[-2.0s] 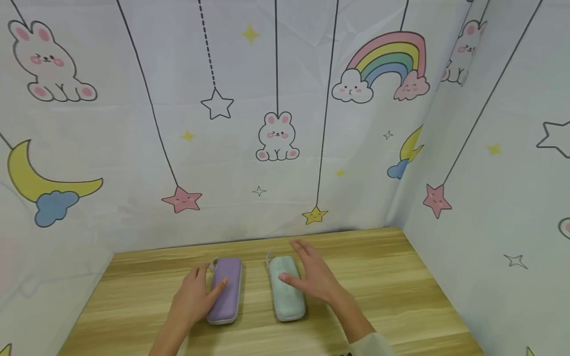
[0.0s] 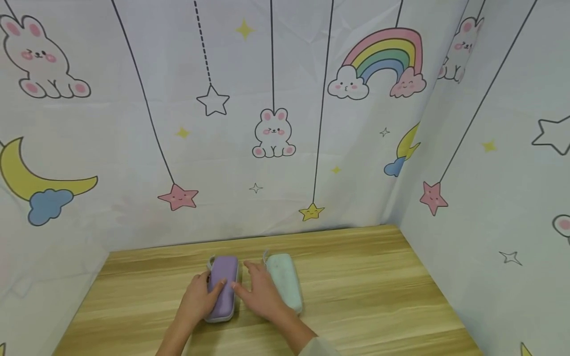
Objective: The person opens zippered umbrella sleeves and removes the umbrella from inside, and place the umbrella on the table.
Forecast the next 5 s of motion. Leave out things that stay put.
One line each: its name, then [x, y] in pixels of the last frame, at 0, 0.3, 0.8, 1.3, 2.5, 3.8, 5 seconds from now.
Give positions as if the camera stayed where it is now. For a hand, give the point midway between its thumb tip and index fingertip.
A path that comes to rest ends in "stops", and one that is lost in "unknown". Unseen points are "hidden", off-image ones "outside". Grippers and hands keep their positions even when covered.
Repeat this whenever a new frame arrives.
purple zippered umbrella case: [222, 289] [222, 289] [221, 290] [222, 290] [220, 294] [217, 303] [217, 302]
left hand: [214, 274] [214, 274] [213, 274] [214, 274] [214, 278] [212, 288] [214, 286]
right hand: [236, 269] [234, 272] [231, 277] [228, 284] [226, 289] [222, 302] [226, 298]

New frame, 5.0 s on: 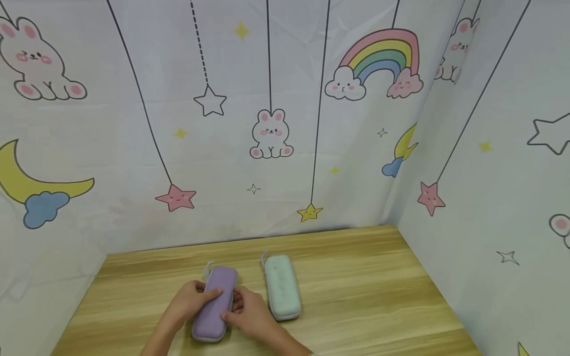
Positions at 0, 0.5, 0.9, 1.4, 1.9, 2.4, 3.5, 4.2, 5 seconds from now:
left hand: [212, 287] [212, 278] [214, 276] [218, 276] [220, 279] stops
right hand: [224, 299] [224, 294] [231, 282] [233, 268] [235, 265] [237, 263] [237, 270] [240, 269] [236, 266]

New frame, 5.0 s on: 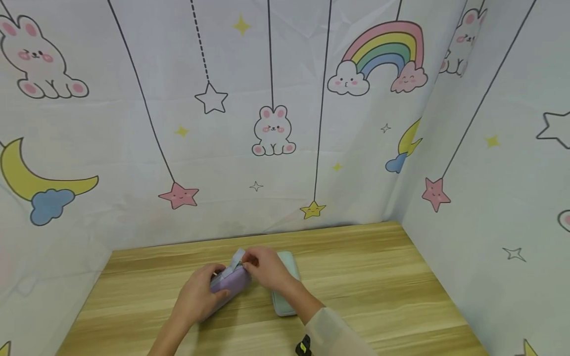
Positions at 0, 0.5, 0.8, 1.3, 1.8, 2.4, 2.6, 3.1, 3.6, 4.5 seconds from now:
left hand: [224, 278] [223, 277] [222, 277] [221, 274] [221, 273] [217, 270] [216, 270] [212, 269] [211, 270] [212, 275]

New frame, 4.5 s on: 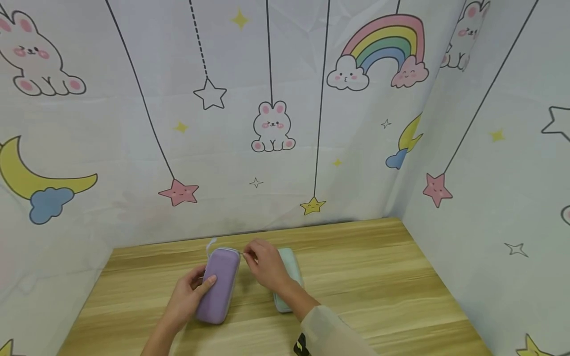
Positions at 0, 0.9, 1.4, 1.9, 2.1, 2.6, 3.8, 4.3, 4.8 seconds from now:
left hand: [211, 268] [212, 266] [210, 270] [210, 272] [211, 275] [208, 278] [218, 279] stops
right hand: [240, 253] [240, 252] [240, 259] [240, 265] [239, 269] [236, 273] stops

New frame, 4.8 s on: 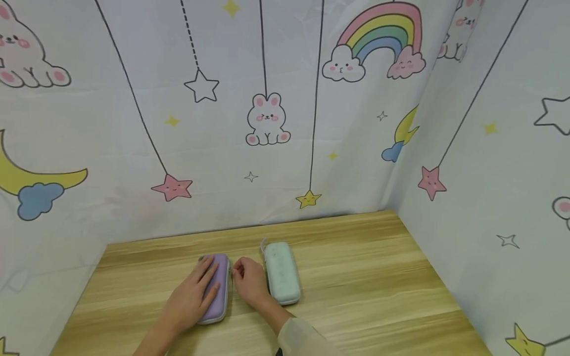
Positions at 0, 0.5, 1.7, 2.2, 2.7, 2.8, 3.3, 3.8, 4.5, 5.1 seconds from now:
purple zippered umbrella case: [212, 289] [212, 288] [212, 283] stops

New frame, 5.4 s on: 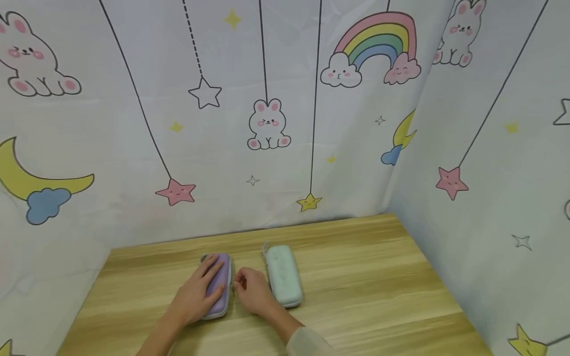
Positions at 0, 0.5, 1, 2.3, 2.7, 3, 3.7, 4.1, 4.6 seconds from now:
right hand: [232, 281] [233, 282] [233, 283] [233, 292] [233, 295] [232, 297] [232, 300] [232, 303] [232, 307]

